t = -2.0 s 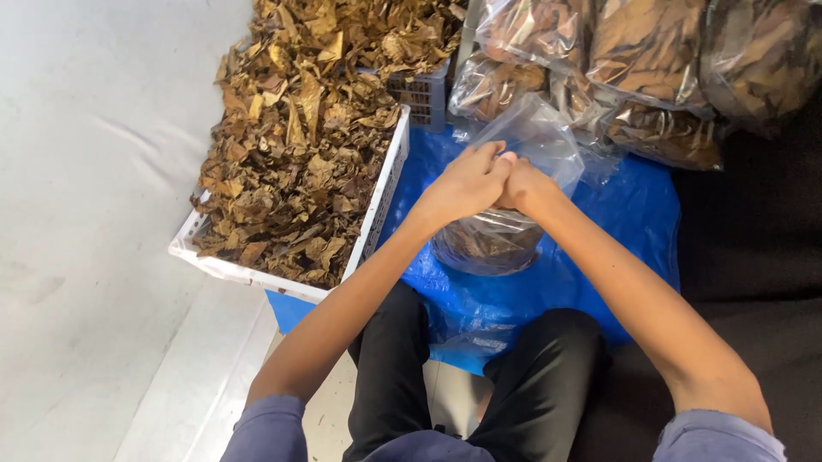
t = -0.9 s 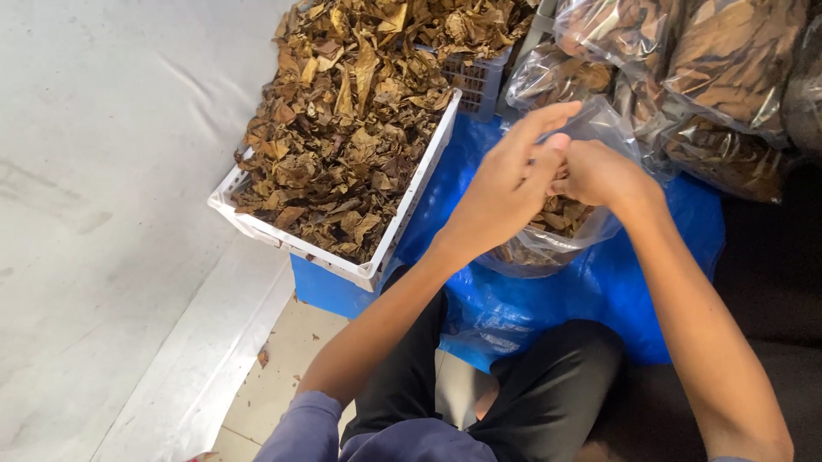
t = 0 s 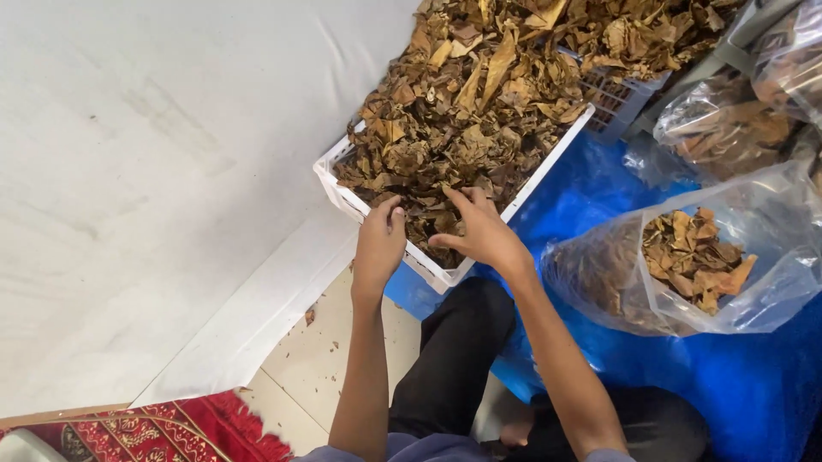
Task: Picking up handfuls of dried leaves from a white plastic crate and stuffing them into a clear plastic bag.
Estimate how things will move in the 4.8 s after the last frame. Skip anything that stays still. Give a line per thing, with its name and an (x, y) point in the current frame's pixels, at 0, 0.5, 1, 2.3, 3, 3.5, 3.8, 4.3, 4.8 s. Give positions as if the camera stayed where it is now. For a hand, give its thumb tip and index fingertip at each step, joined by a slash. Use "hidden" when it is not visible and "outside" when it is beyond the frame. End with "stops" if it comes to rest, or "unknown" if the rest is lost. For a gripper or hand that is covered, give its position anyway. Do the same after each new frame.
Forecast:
open clear plastic bag of leaves: (681, 259) (681, 259) (681, 259) (681, 259) (681, 259) (681, 259) (681, 259) (681, 259) (697, 253)
handful of dried leaves: hidden hidden (431, 194) (448, 164) (665, 179) (776, 233) (772, 230) (723, 247) (673, 236)
left hand: (395, 205)/(397, 196) (407, 202)/(407, 189) (411, 204)/(412, 185) (382, 177)/(409, 148) (628, 123)/(658, 97) (786, 164)/(804, 175) outside/(812, 169) outside/(804, 179) (711, 227)/(714, 185)
right hand: (433, 233)/(446, 185) (444, 217)/(443, 185) (454, 197)/(452, 178) (470, 155)/(477, 143) (711, 193)/(719, 178) (801, 239)/(818, 228) (766, 245)/(792, 247) (681, 255)/(722, 227) (657, 275)/(669, 234)

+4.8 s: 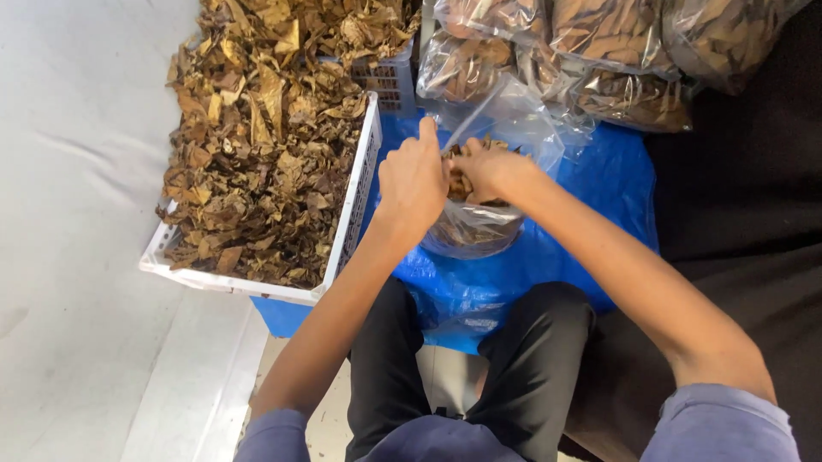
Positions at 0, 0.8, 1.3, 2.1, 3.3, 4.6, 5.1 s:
open clear plastic bag of leaves: (485, 177) (484, 182) (482, 180) (471, 187) stops
handful of dried leaves: hidden hidden hidden hidden (236, 243) (256, 193) (409, 142)
left hand: (449, 159)/(429, 128) (431, 130)/(423, 138) (427, 130)/(417, 140) (373, 143)/(383, 157) (229, 258)/(215, 249) (213, 195)/(244, 175) (396, 104)/(424, 100)
right hand: (471, 209)/(464, 173) (468, 219)/(445, 186) (474, 213)/(467, 201) (455, 180)/(459, 174) (255, 238)/(248, 223) (241, 192)/(234, 175) (393, 143)/(398, 102)

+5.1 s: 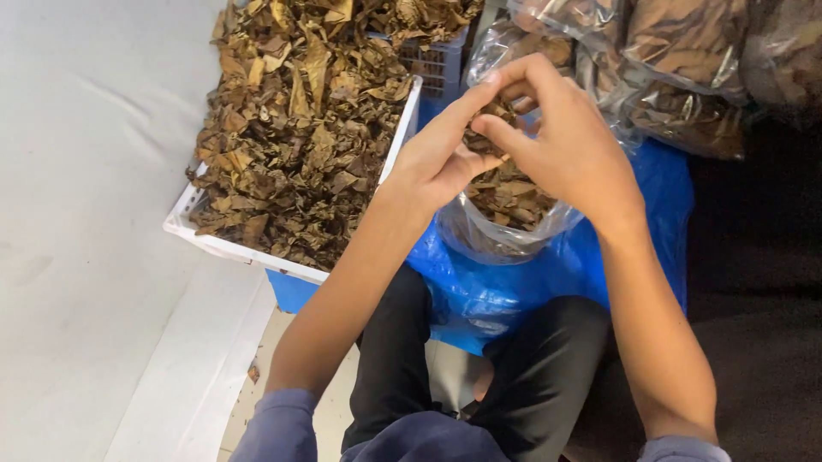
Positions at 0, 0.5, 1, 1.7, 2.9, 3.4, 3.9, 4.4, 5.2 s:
open clear plastic bag of leaves: (516, 193) (516, 193) (516, 193) (516, 193) (533, 184) (538, 180) (539, 193) (521, 191) (517, 190)
handful of dried leaves: (492, 132) (541, 150) (509, 192) (535, 181) hidden hidden hidden hidden hidden
left hand: (485, 91)/(508, 90) (552, 136)/(546, 119) (500, 194)/(497, 171) (526, 195)/(510, 166) (521, 209)/(513, 193) (520, 230)/(515, 196) (526, 194)/(529, 181) (312, 208)/(304, 182) (334, 241)/(339, 201)
right hand: (480, 131)/(494, 89) (566, 155)/(571, 135) (504, 216)/(515, 183) (558, 209)/(549, 190) (613, 166)/(613, 153) (654, 146)/(670, 137) (600, 192)/(611, 156) (606, 176)/(604, 153) (602, 178)/(596, 161)

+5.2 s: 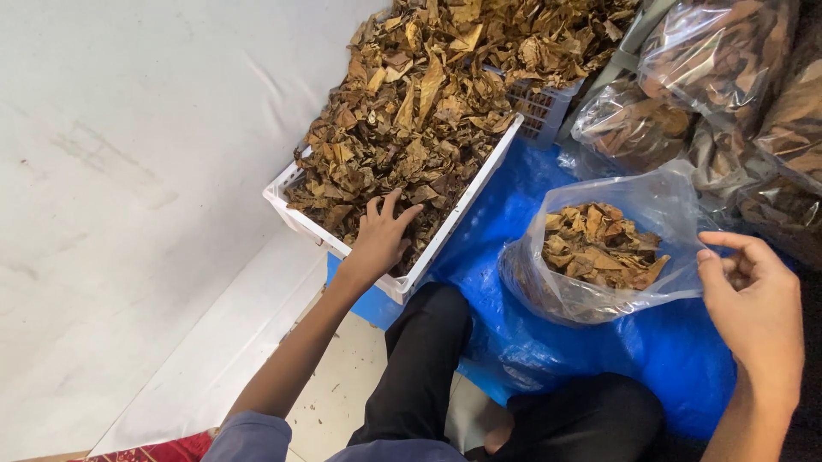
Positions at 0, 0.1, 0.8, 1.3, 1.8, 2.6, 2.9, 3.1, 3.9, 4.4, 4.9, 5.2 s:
handful of dried leaves: hidden hidden hidden (405, 231) (389, 200) (458, 187) (642, 198) (640, 234) (639, 243) hidden hidden hidden
left hand: (402, 244)/(417, 208) (402, 240)/(413, 211) (408, 235)/(415, 216) (404, 241)/(411, 235) (403, 202)/(406, 198) (454, 167)/(468, 173) (643, 184)/(653, 185) (645, 226)/(651, 225) (663, 229)/(657, 208) (623, 234)/(653, 235) (610, 235)/(648, 218) (637, 231)/(662, 231)
right hand: (707, 261)/(705, 241) (706, 261)/(705, 242) (715, 270)/(712, 252) (715, 272)/(711, 256) (705, 267)/(701, 250) (714, 260)/(714, 242) (731, 258)/(729, 245) (734, 264)/(733, 249) (748, 264)/(737, 250) (754, 265)/(743, 250) (754, 269)/(739, 255) (757, 271)/(744, 258)

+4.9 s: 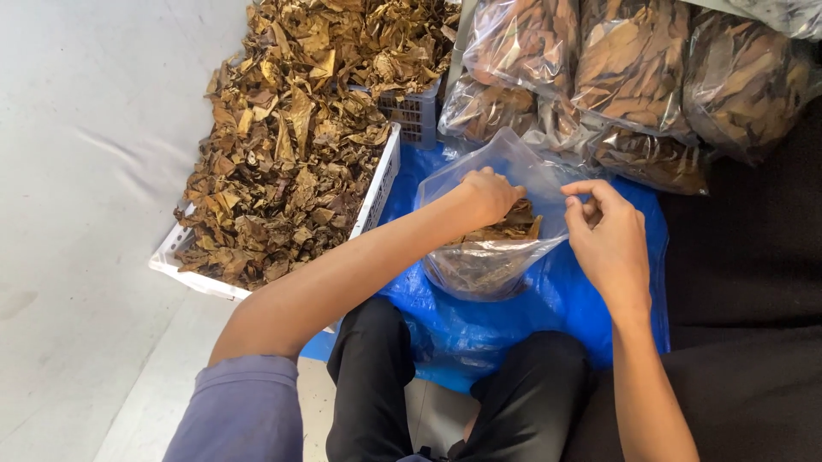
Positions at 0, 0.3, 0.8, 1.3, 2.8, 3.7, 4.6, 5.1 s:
left hand: (490, 209)/(516, 186) (504, 200)/(525, 194) (496, 228)/(530, 216) (512, 210)/(534, 211) (516, 220)/(529, 211) (527, 247)/(538, 231) (520, 223)/(530, 232) (315, 257)/(324, 245)

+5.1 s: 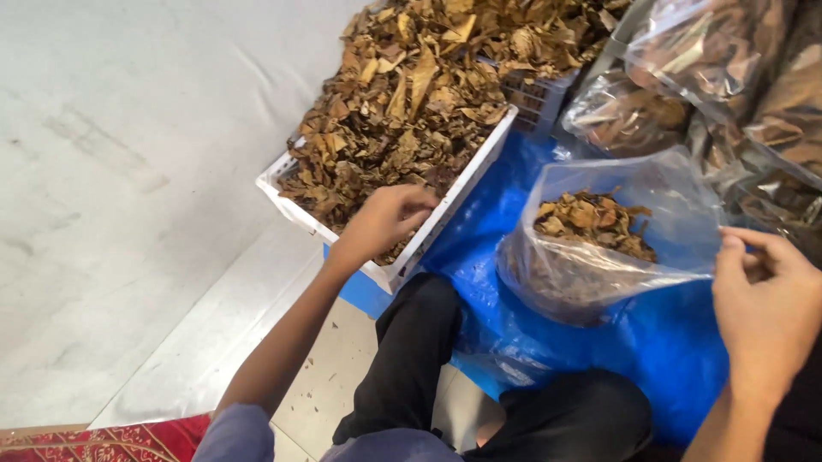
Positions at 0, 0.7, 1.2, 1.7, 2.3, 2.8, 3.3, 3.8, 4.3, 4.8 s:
open clear plastic bag of leaves: (601, 237) (592, 237) (592, 238) (590, 237) (591, 238) (592, 238) (594, 237) (607, 244) (619, 245) (628, 246)
handful of dried leaves: hidden hidden hidden hidden hidden (372, 230) (359, 196) (620, 178) (631, 250) (639, 252)
left hand: (424, 214)/(434, 205) (372, 243)/(372, 214) (361, 221)/(361, 201) (361, 213)/(363, 206) (369, 227)/(368, 222) (369, 244)/(379, 225) (371, 198)/(371, 192) (625, 202)/(629, 190) (658, 260)/(633, 231) (663, 271)/(663, 248)
right hand: (735, 247)/(730, 237) (728, 248)/(722, 241) (726, 250)/(721, 242) (723, 255)/(717, 248) (724, 257)/(719, 249) (725, 257)/(720, 248) (726, 258)/(722, 249) (738, 257)/(734, 246) (760, 257)/(737, 243) (768, 261)/(749, 247)

